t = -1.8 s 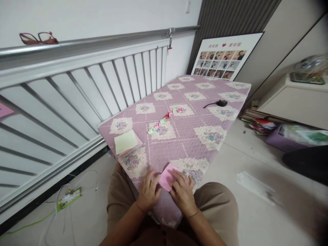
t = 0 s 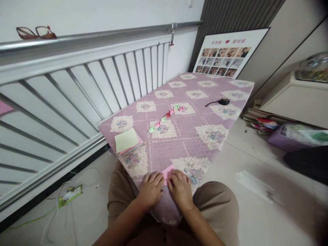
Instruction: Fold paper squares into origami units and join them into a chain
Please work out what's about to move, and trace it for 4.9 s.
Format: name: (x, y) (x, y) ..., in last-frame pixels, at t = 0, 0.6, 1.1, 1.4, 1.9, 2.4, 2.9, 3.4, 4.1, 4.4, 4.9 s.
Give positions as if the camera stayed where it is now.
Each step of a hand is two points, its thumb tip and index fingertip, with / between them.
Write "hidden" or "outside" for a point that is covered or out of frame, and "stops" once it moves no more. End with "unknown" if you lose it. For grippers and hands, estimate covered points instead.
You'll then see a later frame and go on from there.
left hand: (163, 190)/(166, 180) (158, 183)/(162, 177) (156, 172)/(158, 171) (154, 173)/(155, 167) (160, 184)/(163, 183) (158, 179)/(158, 180) (156, 175)/(153, 178) (156, 175)/(153, 176) (166, 193)/(167, 181) (164, 193)/(164, 179) (164, 191)/(165, 178)
right hand: (170, 179)/(169, 178) (166, 183)/(164, 180) (167, 177)/(167, 181) (170, 170)/(170, 173) (171, 177)/(171, 176) (170, 186)/(168, 183) (168, 178)/(170, 180) (168, 177)/(171, 181) (170, 181)/(170, 182) (174, 189)/(168, 182) (171, 182)/(169, 181)

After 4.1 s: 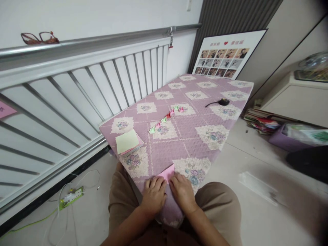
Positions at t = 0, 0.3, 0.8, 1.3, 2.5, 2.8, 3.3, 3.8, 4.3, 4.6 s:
pink paper square: (167, 174) (167, 174) (168, 173) (166, 176) (162, 185) (156, 191) (149, 201) (152, 198) (153, 197) (154, 196)
left hand: (166, 194)/(168, 182) (165, 194)/(165, 180) (164, 192)/(165, 179) (169, 195)/(168, 181) (160, 194)/(159, 178) (158, 195)/(162, 193) (155, 202)/(159, 197) (158, 202)/(163, 197) (156, 202)/(156, 185) (151, 200)/(152, 185)
right hand: (171, 181)/(170, 182) (174, 189)/(169, 182) (171, 183)/(169, 182) (170, 179)/(165, 166) (167, 185)/(169, 187) (161, 195)/(162, 193) (163, 200)/(157, 195) (162, 206)/(162, 205) (161, 205)/(159, 208) (162, 203)/(160, 205)

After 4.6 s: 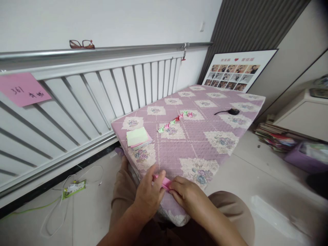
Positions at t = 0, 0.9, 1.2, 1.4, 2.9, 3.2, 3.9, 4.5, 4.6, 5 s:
pink paper square: (164, 182) (171, 205) (170, 204) (170, 200) (171, 180) (170, 183) (170, 187) (173, 187) (173, 186) (170, 185)
left hand: (161, 186)/(163, 172) (166, 202)/(166, 201) (166, 206)/(165, 202) (168, 206)/(168, 202) (171, 187)/(171, 178) (171, 186)/(174, 185) (174, 191)/(176, 188) (173, 195)/(177, 197) (173, 195)/(176, 201) (170, 194)/(171, 200)
right hand: (171, 188)/(169, 191) (185, 201)/(176, 206) (176, 206)/(172, 210) (176, 202)/(173, 208) (176, 186)/(179, 195) (176, 186)/(177, 192) (176, 180)/(178, 187) (178, 175)/(178, 183) (179, 174)/(179, 181) (175, 172)/(176, 180)

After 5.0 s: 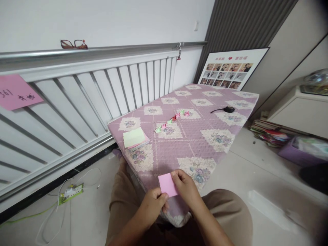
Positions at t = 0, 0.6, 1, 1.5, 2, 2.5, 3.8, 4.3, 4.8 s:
pink paper square: (168, 185) (169, 183) (171, 183) (170, 182) (171, 182) (172, 182) (174, 185) stops
left hand: (168, 195)/(169, 201) (167, 197)/(170, 186) (168, 208)/(171, 186) (167, 216)/(172, 190) (174, 224)/(175, 191) (185, 225)/(179, 192) (167, 182)/(167, 181) (166, 183)/(167, 185) (166, 189)/(169, 187)
right hand: (172, 173)/(174, 180) (171, 173)/(170, 176) (181, 177)/(177, 173) (180, 196)/(175, 189) (176, 179)/(175, 172) (175, 179)/(174, 172) (177, 183)/(180, 183) (180, 186)/(178, 183) (183, 191)/(179, 186)

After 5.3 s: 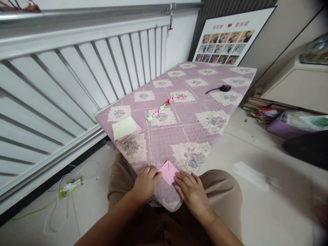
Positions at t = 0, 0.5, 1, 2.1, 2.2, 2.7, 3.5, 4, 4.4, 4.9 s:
left hand: (157, 179)/(162, 174) (163, 173)/(163, 170) (167, 180)/(171, 176) (166, 182)/(170, 176) (166, 184)/(171, 177) (166, 192)/(171, 183) (164, 173)/(163, 164) (166, 174)/(164, 170) (162, 173)/(162, 171) (158, 171)/(158, 173)
right hand: (176, 184)/(172, 178) (173, 172)/(174, 163) (175, 172)/(175, 171) (179, 179)/(174, 175) (179, 180)/(174, 175) (178, 176)/(176, 174) (173, 174)/(175, 166) (173, 174)/(173, 165) (171, 172)/(171, 172) (166, 169)/(165, 171)

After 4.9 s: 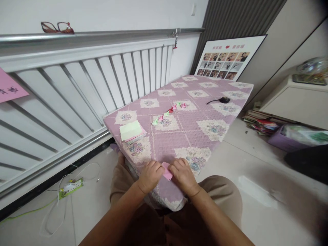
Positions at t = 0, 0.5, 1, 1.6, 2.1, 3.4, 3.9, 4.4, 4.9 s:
left hand: (163, 171)/(162, 173) (160, 178)/(160, 179) (160, 173)/(157, 177) (160, 173)/(157, 175) (159, 173)/(157, 175) (161, 181)/(164, 175) (167, 188)/(168, 176) (163, 178)/(165, 172) (165, 175)/(164, 174)
right hand: (169, 169)/(169, 171) (172, 177)/(170, 176) (171, 170)/(175, 175) (172, 170)/(171, 167) (164, 184)/(161, 173) (164, 183)/(163, 172) (172, 171)/(168, 167) (171, 175)/(168, 171) (170, 171)/(168, 171)

